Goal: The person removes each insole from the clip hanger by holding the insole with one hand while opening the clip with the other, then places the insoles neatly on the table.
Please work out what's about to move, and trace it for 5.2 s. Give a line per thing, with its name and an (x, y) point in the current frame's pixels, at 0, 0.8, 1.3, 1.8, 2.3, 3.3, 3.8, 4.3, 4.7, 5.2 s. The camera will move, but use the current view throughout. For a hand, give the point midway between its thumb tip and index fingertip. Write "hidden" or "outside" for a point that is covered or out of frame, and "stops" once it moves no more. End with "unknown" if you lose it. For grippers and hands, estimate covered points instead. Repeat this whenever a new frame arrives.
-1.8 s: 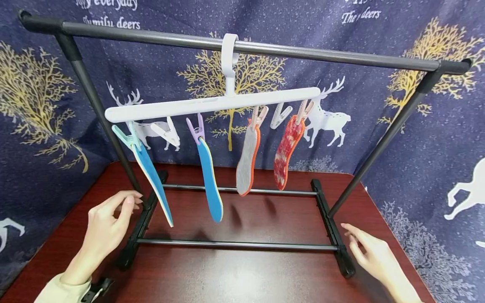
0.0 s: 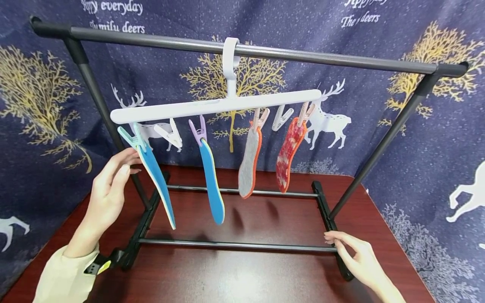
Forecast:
blue insole with cream underside: (158, 183) (158, 183) (160, 182) (164, 190) (164, 205) (176, 211) (181, 215) (186, 218) (188, 218) (191, 219)
mint green clip: (135, 139) (134, 137) (136, 139) (136, 152) (137, 164) (149, 174) (156, 179) (166, 182) (167, 184) (172, 186)
left hand: (130, 157) (133, 131) (136, 133) (137, 145) (137, 155) (146, 158) (150, 166) (164, 172) (166, 173) (171, 179)
right hand: (330, 239) (320, 244) (318, 249) (314, 251) (310, 252) (300, 254) (292, 255) (281, 257) (273, 254) (260, 255)

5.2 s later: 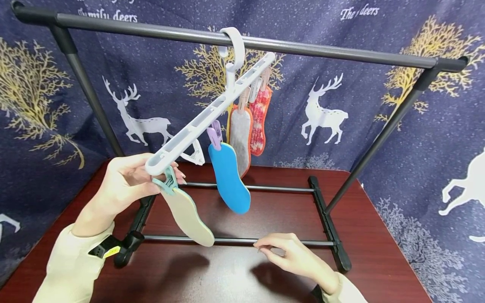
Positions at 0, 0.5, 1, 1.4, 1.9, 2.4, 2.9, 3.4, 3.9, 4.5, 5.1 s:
blue insole with cream underside: (188, 216) (190, 216) (190, 217) (190, 218) (193, 219) (193, 220) (195, 221) (198, 222) (199, 223) (202, 221) (204, 222)
mint green clip: (168, 183) (171, 184) (171, 185) (172, 185) (175, 186) (176, 188) (179, 188) (184, 188) (186, 189) (190, 190) (193, 189)
left hand: (167, 176) (170, 180) (171, 179) (172, 180) (175, 182) (176, 182) (178, 184) (183, 183) (185, 184) (188, 184) (190, 186)
right hand: (257, 251) (248, 248) (241, 244) (237, 238) (228, 233) (216, 230) (207, 227) (209, 227) (210, 225) stops

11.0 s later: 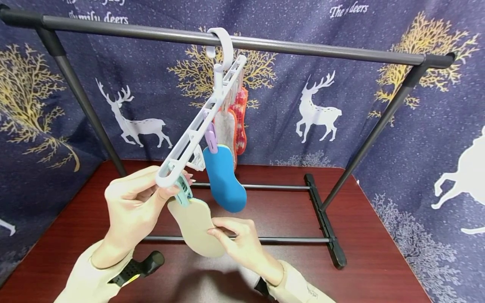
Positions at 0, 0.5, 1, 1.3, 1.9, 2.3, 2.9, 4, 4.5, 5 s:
blue insole with cream underside: (197, 227) (196, 228) (195, 229) (195, 229) (194, 230) (192, 231) (191, 233) (187, 242) (186, 243) (185, 246)
left hand: (180, 181) (180, 179) (177, 176) (177, 177) (176, 180) (174, 181) (171, 177) (177, 181) (179, 185) (180, 185)
right hand: (206, 229) (206, 230) (206, 231) (207, 231) (206, 230) (205, 230) (205, 230) (201, 238) (200, 241) (198, 243)

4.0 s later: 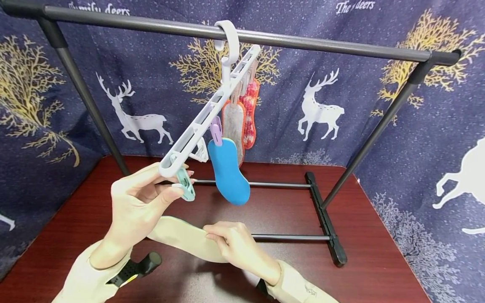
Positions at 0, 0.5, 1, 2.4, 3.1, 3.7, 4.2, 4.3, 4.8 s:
blue insole with cream underside: (189, 239) (188, 241) (187, 244) (188, 247) (188, 251) (188, 254) (189, 259) stops
right hand: (203, 236) (202, 238) (200, 241) (196, 246) (190, 251) (189, 254) (192, 263) (191, 264) (191, 273)

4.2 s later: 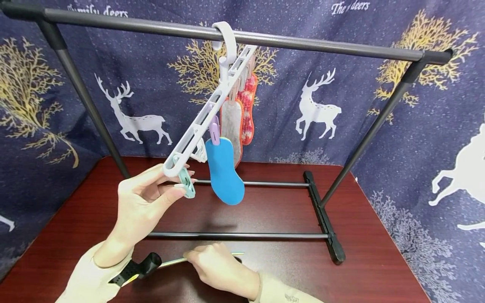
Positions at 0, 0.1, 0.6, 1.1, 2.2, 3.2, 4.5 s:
left hand: (183, 179) (183, 178) (184, 177) (181, 176) (180, 176) (176, 173) (176, 172)
right hand: (191, 262) (191, 263) (191, 272) (192, 275) (190, 276) (189, 273) (191, 268)

